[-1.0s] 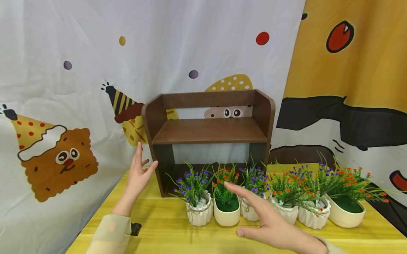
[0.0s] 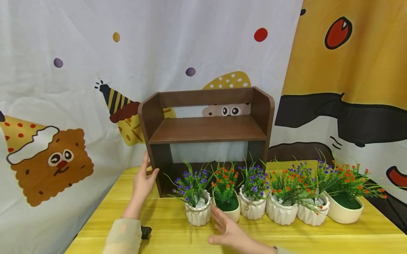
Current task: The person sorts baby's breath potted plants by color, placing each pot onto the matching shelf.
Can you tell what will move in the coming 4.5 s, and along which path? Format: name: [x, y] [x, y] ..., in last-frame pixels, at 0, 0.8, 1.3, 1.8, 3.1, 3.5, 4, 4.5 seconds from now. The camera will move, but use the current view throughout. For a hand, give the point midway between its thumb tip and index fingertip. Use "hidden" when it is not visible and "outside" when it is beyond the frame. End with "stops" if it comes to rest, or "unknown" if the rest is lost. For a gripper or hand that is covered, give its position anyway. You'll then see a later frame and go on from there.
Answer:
purple flowers in white ribbed pot: [197, 205] [197, 205] [194, 203] [191, 203] [190, 204] [189, 198] [188, 191] [188, 181]
right hand: [211, 220] [205, 217] [200, 207] [198, 206] [190, 203] [189, 197] [188, 191] [187, 180]

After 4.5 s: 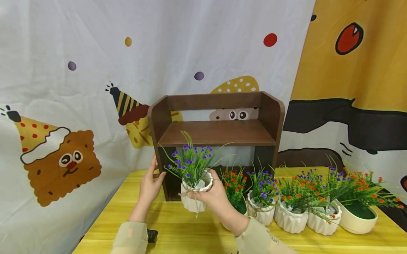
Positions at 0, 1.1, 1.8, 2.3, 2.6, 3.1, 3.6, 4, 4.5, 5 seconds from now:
purple flowers in white ribbed pot: [195, 184] [200, 163] [202, 142] [199, 126] [198, 117] [195, 109] [192, 109] [188, 108] [183, 110] [179, 113]
right hand: [195, 183] [200, 162] [202, 142] [199, 126] [197, 117] [195, 108] [191, 108] [188, 108] [183, 109] [178, 113]

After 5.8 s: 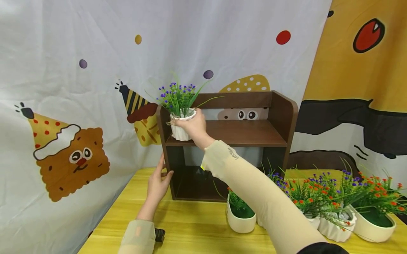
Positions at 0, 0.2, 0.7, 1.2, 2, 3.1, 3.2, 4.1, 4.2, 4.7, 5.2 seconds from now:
orange flowers in cream oval pot: [240, 212] [240, 212] [240, 212] [240, 212] [240, 212] [240, 212] [240, 212] [238, 208] [237, 209] [230, 208] [226, 207]
right hand: [182, 115] [182, 116] [182, 118] [182, 117] [218, 131] [254, 234] [257, 235] [245, 217] [242, 214] [232, 207] [230, 208]

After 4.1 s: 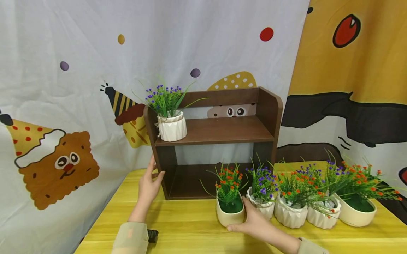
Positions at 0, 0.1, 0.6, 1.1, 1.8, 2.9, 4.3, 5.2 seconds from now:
orange flowers in cream oval pot: [230, 204] [228, 205] [222, 204] [218, 203] [217, 201] [211, 200] [190, 190] [186, 184]
right hand: [236, 212] [233, 209] [223, 203] [221, 204] [222, 201] [217, 199] [192, 190] [190, 184]

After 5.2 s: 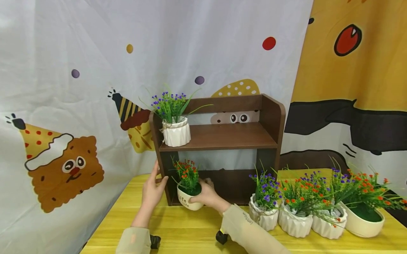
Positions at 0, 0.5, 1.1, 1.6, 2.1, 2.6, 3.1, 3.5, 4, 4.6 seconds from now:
orange flowers in cream oval pot: [189, 189] [191, 184] [189, 182] stops
right hand: [193, 189] [197, 186] [197, 183] [199, 180] [200, 185] [200, 186] [199, 186] [200, 185] [200, 185] [206, 193]

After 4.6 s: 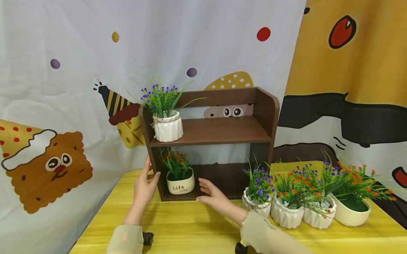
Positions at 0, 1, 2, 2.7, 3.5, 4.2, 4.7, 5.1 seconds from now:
right hand: [199, 188] [242, 223] [268, 216] [263, 212] [254, 205] [254, 203] stops

